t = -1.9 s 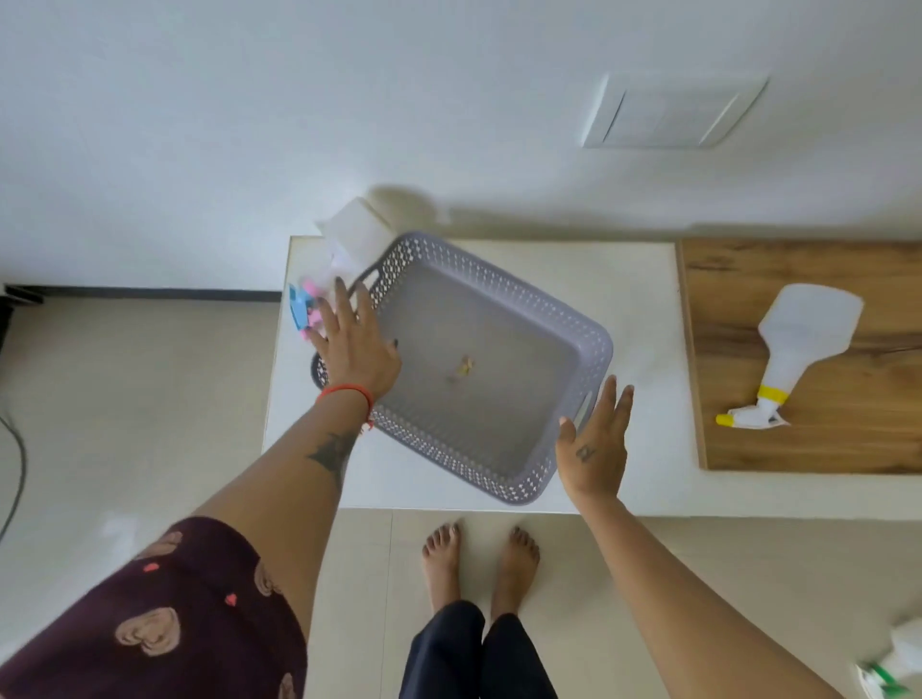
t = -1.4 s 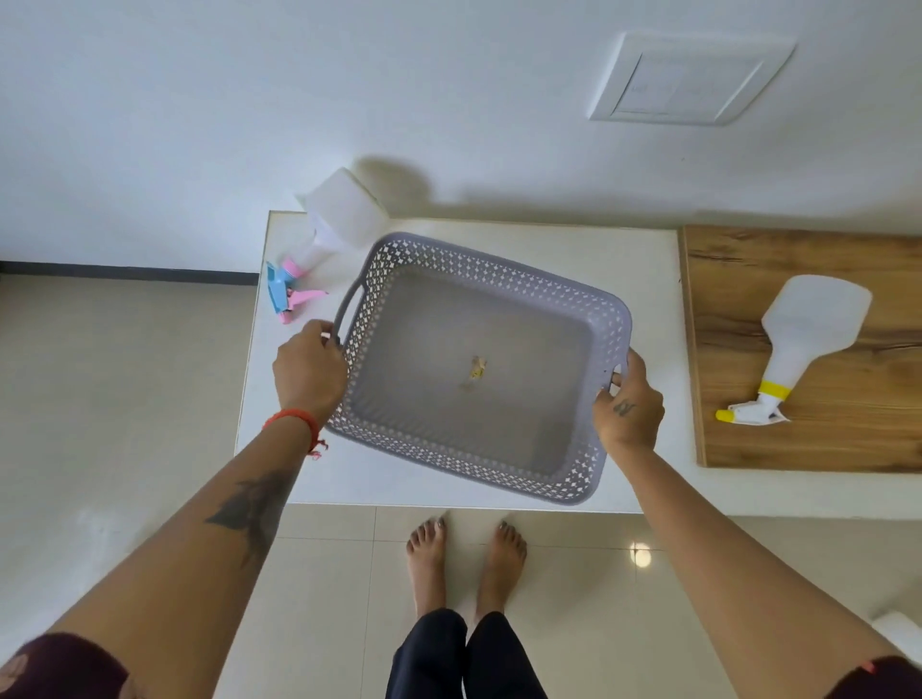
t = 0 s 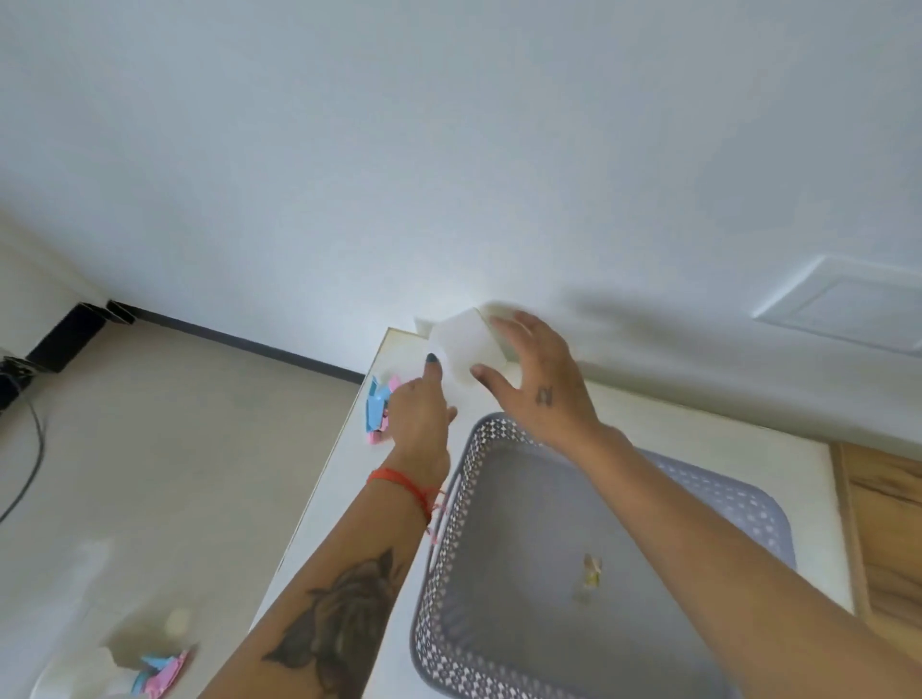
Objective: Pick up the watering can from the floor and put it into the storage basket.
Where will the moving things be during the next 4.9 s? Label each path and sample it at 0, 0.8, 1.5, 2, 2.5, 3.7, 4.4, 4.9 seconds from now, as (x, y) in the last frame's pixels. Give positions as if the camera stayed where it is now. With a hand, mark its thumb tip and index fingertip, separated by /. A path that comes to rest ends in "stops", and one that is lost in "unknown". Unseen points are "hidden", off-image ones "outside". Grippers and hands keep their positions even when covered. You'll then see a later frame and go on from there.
spray bottle with blue head and pink collar: (449, 357) (446, 352) (575, 497) (528, 474) (524, 467) stops
white spray bottle with yellow nozzle and collar: outside outside outside outside outside outside outside (684, 525)
left hand: (433, 357)/(447, 379) (452, 355)/(457, 355) (549, 540)/(565, 447) (519, 501)/(527, 443) (503, 498)/(495, 447) outside outside (624, 577)/(610, 523)
right hand: (478, 366)/(494, 320) (493, 372)/(526, 332) (515, 568)/(592, 479) (484, 503)/(556, 452) (506, 526)/(588, 454) outside outside (670, 513)/(696, 479)

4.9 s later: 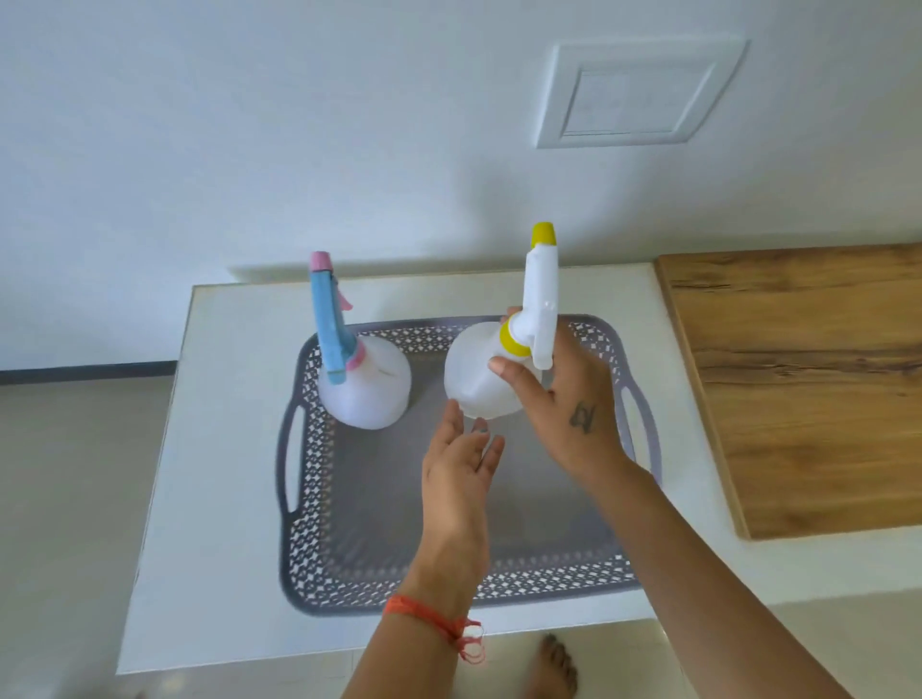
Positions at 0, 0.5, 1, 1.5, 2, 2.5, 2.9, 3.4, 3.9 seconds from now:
white spray bottle with yellow nozzle and collar: (496, 360) (456, 365) stops
left hand: (478, 437)/(461, 395) (449, 436)/(447, 395) (617, 456)/(582, 402) outside outside outside outside outside outside
right hand: (493, 358)/(511, 319) (447, 364)/(460, 330) (653, 428)/(703, 371) outside outside outside outside outside outside

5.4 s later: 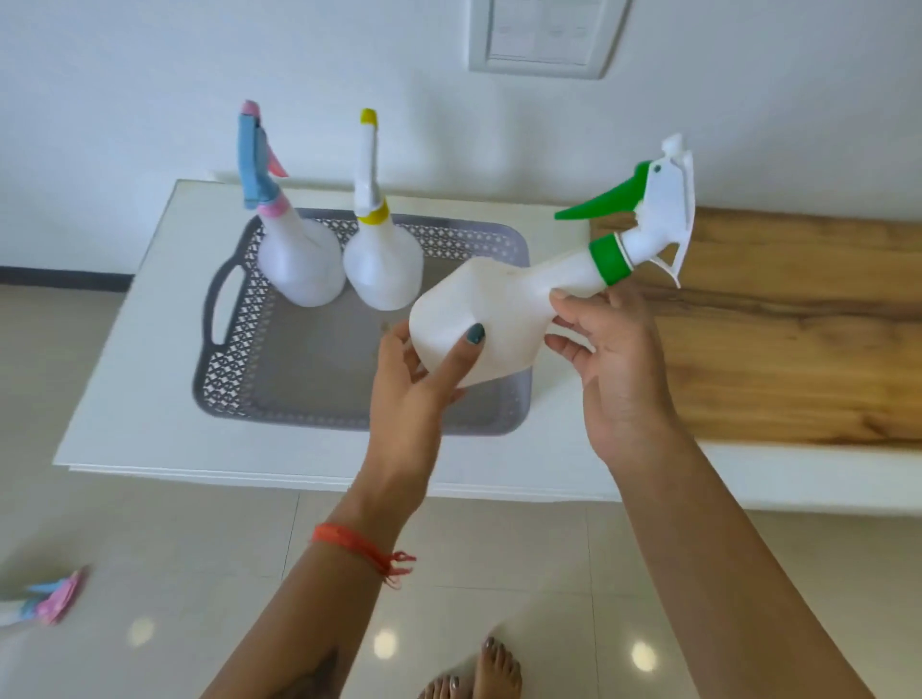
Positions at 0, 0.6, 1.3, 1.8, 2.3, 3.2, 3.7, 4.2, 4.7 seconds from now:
spray bottle with green trigger and collar: (511, 306) (471, 264) stops
left hand: (484, 331)/(441, 306) (446, 327)/(455, 283) (447, 316)/(434, 273) (453, 304)/(452, 267) (838, 643)/(832, 596) outside outside outside outside
right hand: (546, 295)/(554, 261) (458, 249)/(489, 238) (457, 240)/(495, 225) (495, 275)/(541, 241) (870, 681)/(877, 675) outside unknown

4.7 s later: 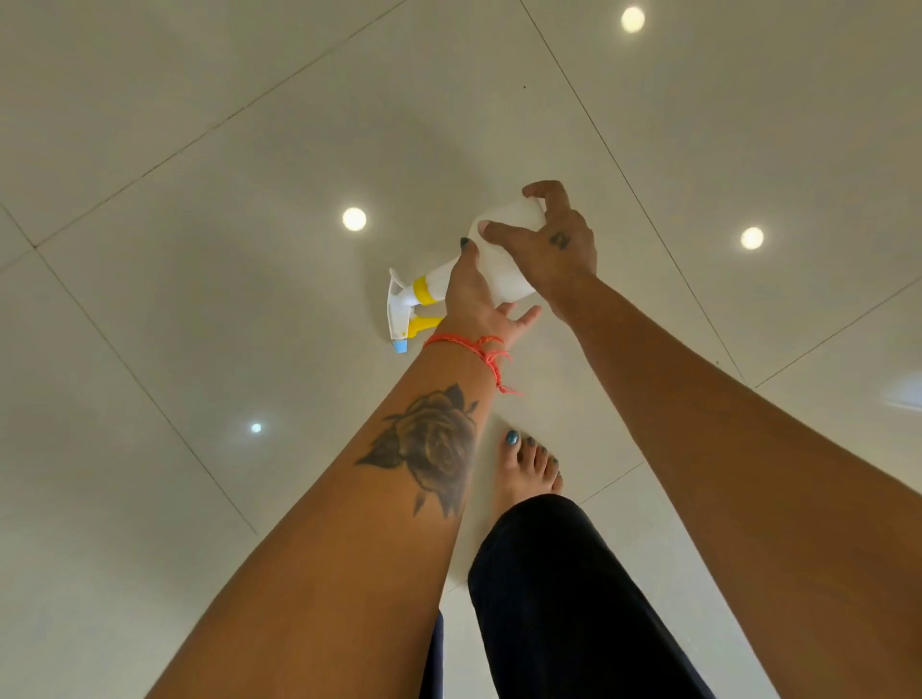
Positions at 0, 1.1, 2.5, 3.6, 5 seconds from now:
spray bottle with yellow trigger and blue nozzle: (487, 262) outside hidden outside outside

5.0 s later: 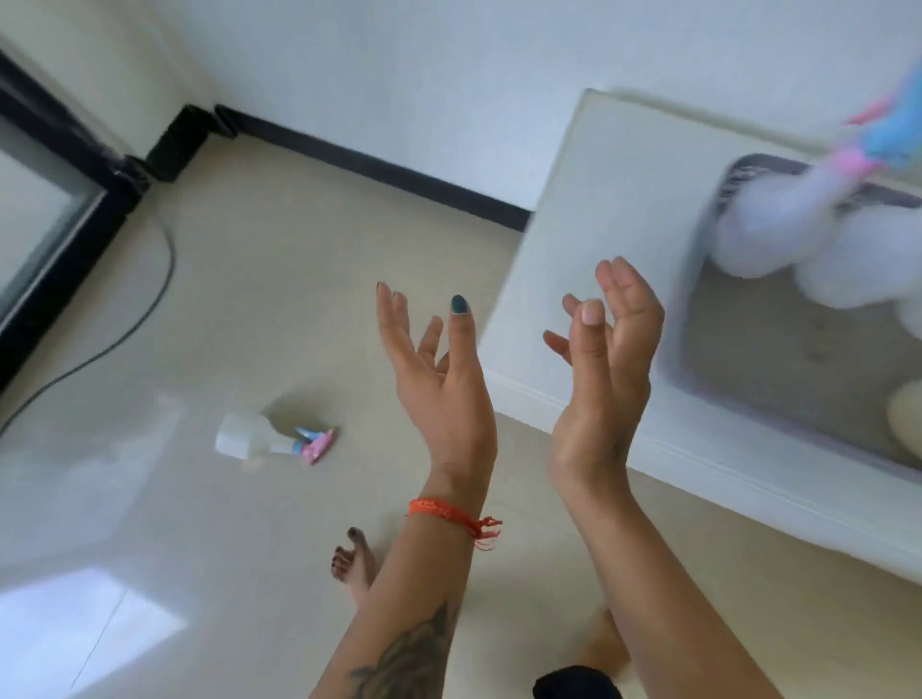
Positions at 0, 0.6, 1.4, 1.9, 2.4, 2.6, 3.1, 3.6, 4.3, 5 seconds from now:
spray bottle with pink head and blue trigger: (259, 438) (259, 438) (254, 430) (231, 341) (447, 234) (644, 259) outside (909, 373) stops
left hand: (457, 302)/(384, 278) (115, 366)/(91, 367) (246, 422)/(218, 419) (213, 330)/(181, 323) (403, 231)/(376, 224) (609, 253)/(560, 234) (889, 398)/(848, 341) (886, 414)/(858, 358) (741, 406)/(726, 370) outside
right hand: (592, 303)/(613, 258) (253, 362)/(256, 377) (276, 427)/(273, 436) (267, 321)/(287, 333) (491, 197)/(545, 208) (706, 216)/(750, 225) outside (915, 373)/outside (865, 465)/(915, 459) outside

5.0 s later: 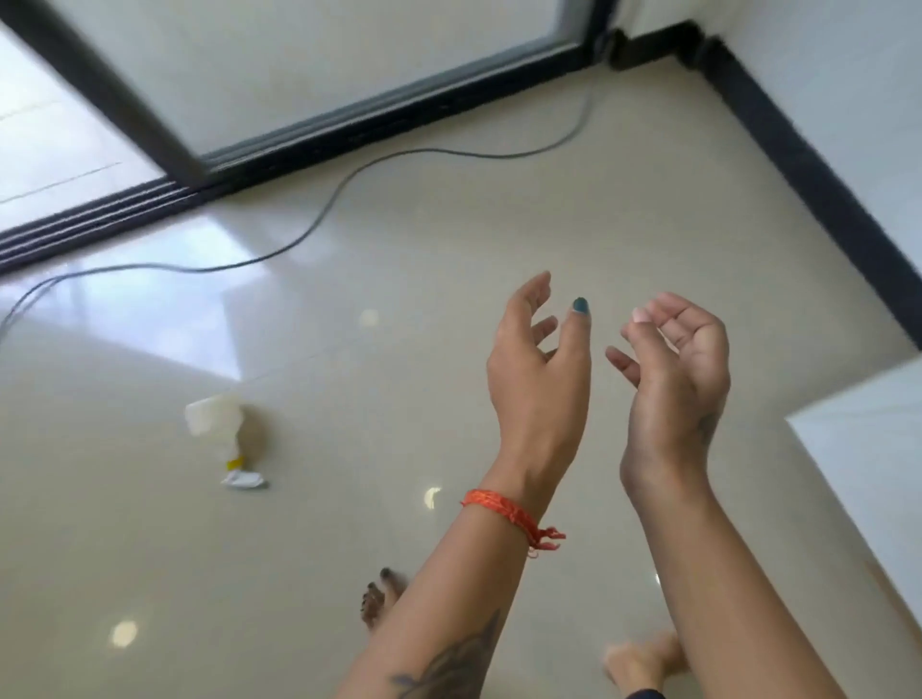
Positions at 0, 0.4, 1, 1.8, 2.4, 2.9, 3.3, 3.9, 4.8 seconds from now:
spray bottle with all-white head and yellow collar: (220, 429) (220, 429) (220, 429) (191, 422) (219, 300) (623, 331) outside outside outside
left hand: (578, 299)/(556, 262) (76, 386)/(63, 367) (160, 474)/(183, 469) (167, 446)/(190, 433) (156, 288)/(154, 286) (646, 305)/(611, 271) outside outside outside
right hand: (642, 311)/(658, 297) (135, 349)/(148, 330) (97, 420)/(102, 406) (155, 405)/(172, 383) (232, 266)/(268, 256) (719, 329)/(686, 326) outside outside outside

